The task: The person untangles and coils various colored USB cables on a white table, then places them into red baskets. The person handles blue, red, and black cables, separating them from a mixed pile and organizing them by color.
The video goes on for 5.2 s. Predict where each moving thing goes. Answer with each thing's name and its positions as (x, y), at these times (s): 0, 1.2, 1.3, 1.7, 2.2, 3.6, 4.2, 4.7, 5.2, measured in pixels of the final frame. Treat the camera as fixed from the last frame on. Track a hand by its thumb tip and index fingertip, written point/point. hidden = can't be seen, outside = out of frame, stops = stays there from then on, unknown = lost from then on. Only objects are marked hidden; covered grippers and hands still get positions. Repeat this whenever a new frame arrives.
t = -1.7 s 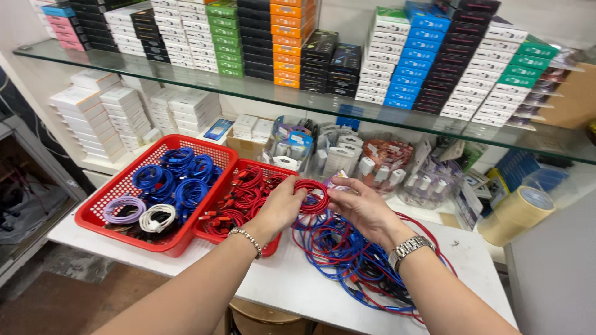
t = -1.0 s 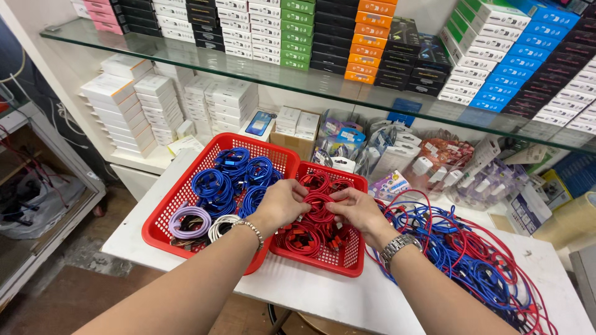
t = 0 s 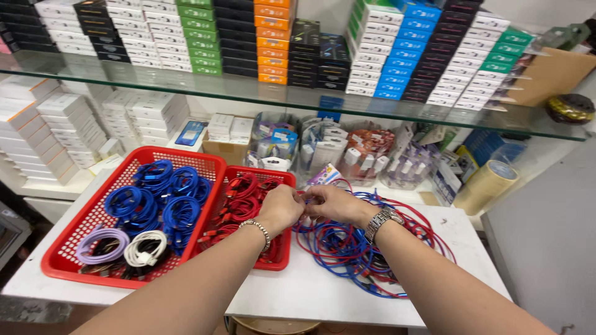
long black USB cable: (377, 267) (377, 267) (377, 267) (390, 274) (413, 229) (365, 202) (333, 194) (358, 177) (447, 189)
loosely looped black cable: hidden hidden hidden hidden (495, 241) hidden (505, 189) (478, 247) (478, 247)
left hand: (303, 205)/(301, 206) (408, 246)/(400, 240) (410, 263)/(407, 251) (403, 266)/(404, 258) (437, 243)/(422, 227) (392, 178)/(397, 179) (359, 168)/(363, 164) (391, 146)/(399, 152) (345, 145)/(348, 147)
right hand: (306, 210)/(300, 204) (461, 201)/(459, 204) (465, 204)/(467, 206) (428, 282)/(434, 281) (454, 209)/(454, 216) (466, 207)/(465, 209) (498, 181)/(497, 188) (434, 222)/(439, 200) (501, 178)/(501, 181)

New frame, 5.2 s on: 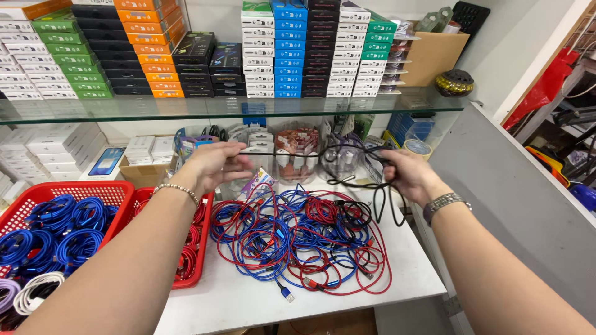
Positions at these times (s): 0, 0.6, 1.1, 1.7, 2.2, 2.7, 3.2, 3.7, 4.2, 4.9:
long black USB cable: (359, 169) (359, 172) (355, 185) (309, 179) (303, 161) (324, 160) (320, 152) (391, 165) (356, 166) (323, 171)
left hand: (237, 146)/(244, 147) (333, 163)/(332, 160) (318, 168)/(318, 177) (301, 139)/(315, 135) (266, 135)/(271, 140) (297, 152)/(305, 161) (291, 145)/(303, 156) (215, 177)/(223, 178) (324, 173)/(315, 171) (281, 156)/(290, 157)
right hand: (382, 151)/(385, 153) (382, 140)/(382, 146) (393, 163)/(393, 156) (320, 184)/(317, 185) (374, 164)/(365, 173) (387, 170)/(376, 176) (363, 159)/(356, 163) (465, 149)/(459, 147) (396, 133)/(382, 136) (360, 151)/(358, 152)

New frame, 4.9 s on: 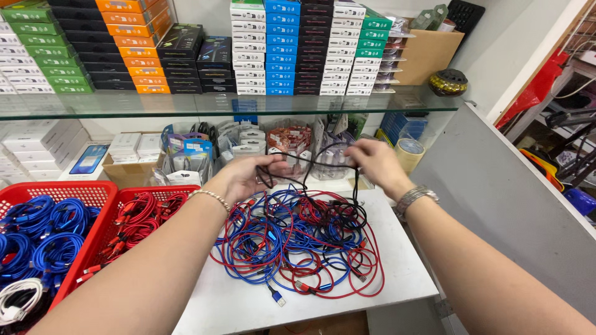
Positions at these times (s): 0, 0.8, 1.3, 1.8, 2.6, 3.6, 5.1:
long black USB cable: (312, 172) (345, 196) (333, 176) (292, 181) (318, 188) (324, 186) (307, 173)
left hand: (269, 157)/(278, 157) (285, 188)/(286, 173) (298, 164)/(304, 172) (278, 160)/(285, 169) (266, 182)/(256, 173) (280, 168)/(283, 166) (290, 163)/(293, 165)
right hand: (349, 152)/(347, 152) (360, 137)/(343, 131) (414, 147)/(410, 142) (316, 165)/(315, 166) (382, 131)/(373, 134) (374, 149)/(365, 153) (332, 158)/(334, 163)

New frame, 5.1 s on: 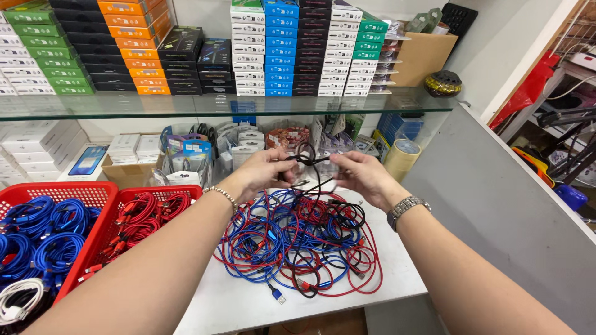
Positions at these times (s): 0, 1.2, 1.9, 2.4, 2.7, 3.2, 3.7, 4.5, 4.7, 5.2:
long black USB cable: (308, 172) (304, 170) (334, 182) (314, 177) (288, 168) (302, 171) (262, 178) (313, 163) (333, 179) (336, 188)
left hand: (292, 163)/(295, 164) (240, 162)/(240, 173) (347, 177)/(342, 181) (324, 173)/(327, 171) (288, 137)/(292, 126) (300, 167)/(300, 175) (264, 123)/(275, 126) (268, 192)/(275, 203) (224, 194)/(233, 207) (319, 201)/(317, 193)
right hand: (333, 157)/(335, 162) (400, 166)/(392, 170) (369, 138)/(363, 143) (344, 143)/(334, 156) (348, 165)/(342, 164) (335, 150)/(322, 143) (314, 163)/(306, 162) (395, 80)/(388, 80) (437, 110)/(432, 108) (336, 134)/(323, 138)

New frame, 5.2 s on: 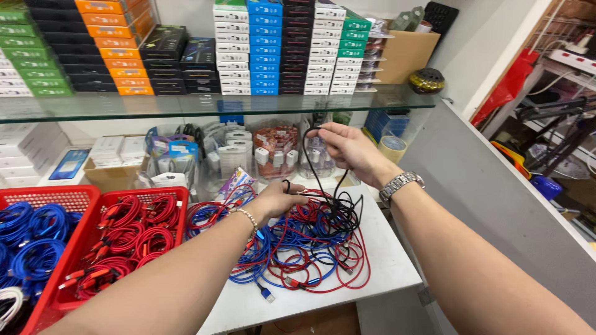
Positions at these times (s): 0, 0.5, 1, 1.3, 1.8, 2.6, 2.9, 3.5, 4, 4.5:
long black USB cable: (324, 186) (337, 193) (298, 188) (291, 180) (299, 173) (283, 174) (278, 178) (256, 177) (259, 173) (237, 171)
left hand: (307, 200)/(305, 192) (318, 184)/(324, 192) (259, 137)/(258, 128) (290, 160)/(285, 153) (258, 191)/(264, 192) (274, 157)/(270, 169) (278, 170)/(278, 177) (255, 168)/(254, 175) (258, 173)/(257, 181) (215, 154)/(227, 170)
right hand: (322, 132)/(309, 136) (357, 150)/(338, 157) (358, 249)/(366, 263) (304, 179)/(303, 184) (325, 110)/(306, 117) (351, 140)/(346, 136) (298, 159)/(301, 162) (335, 163)/(336, 151) (299, 129)/(304, 136) (386, 121)/(396, 131)

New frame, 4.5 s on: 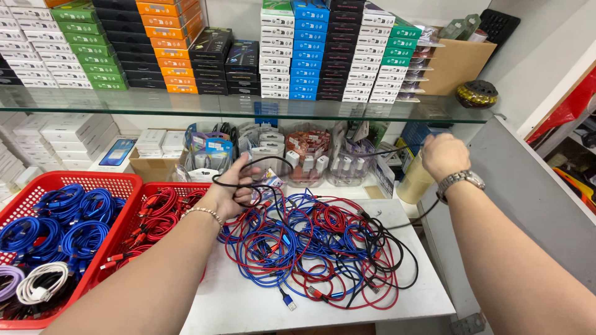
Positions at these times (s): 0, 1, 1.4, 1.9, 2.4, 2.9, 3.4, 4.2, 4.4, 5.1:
long black USB cable: (270, 175) (309, 184) (271, 191) (248, 176) (313, 182) (263, 137) (273, 158) (284, 183) (288, 169) (300, 180)
left hand: (250, 156)/(261, 173) (226, 170)/(229, 166) (240, 146)/(261, 152) (233, 140)/(246, 137) (260, 144)/(270, 143) (206, 109)/(217, 100) (261, 158)/(269, 181) (279, 173)/(291, 195) (274, 142)/(286, 147) (292, 162)/(295, 174)
right hand: (430, 135)/(439, 147) (375, 168)/(362, 166) (276, 190)/(277, 172) (261, 182)/(251, 195) (304, 156)/(301, 166) (302, 161)/(295, 165) (298, 139)/(299, 151) (310, 159)/(311, 167) (306, 183)/(302, 191) (330, 166)/(323, 169)

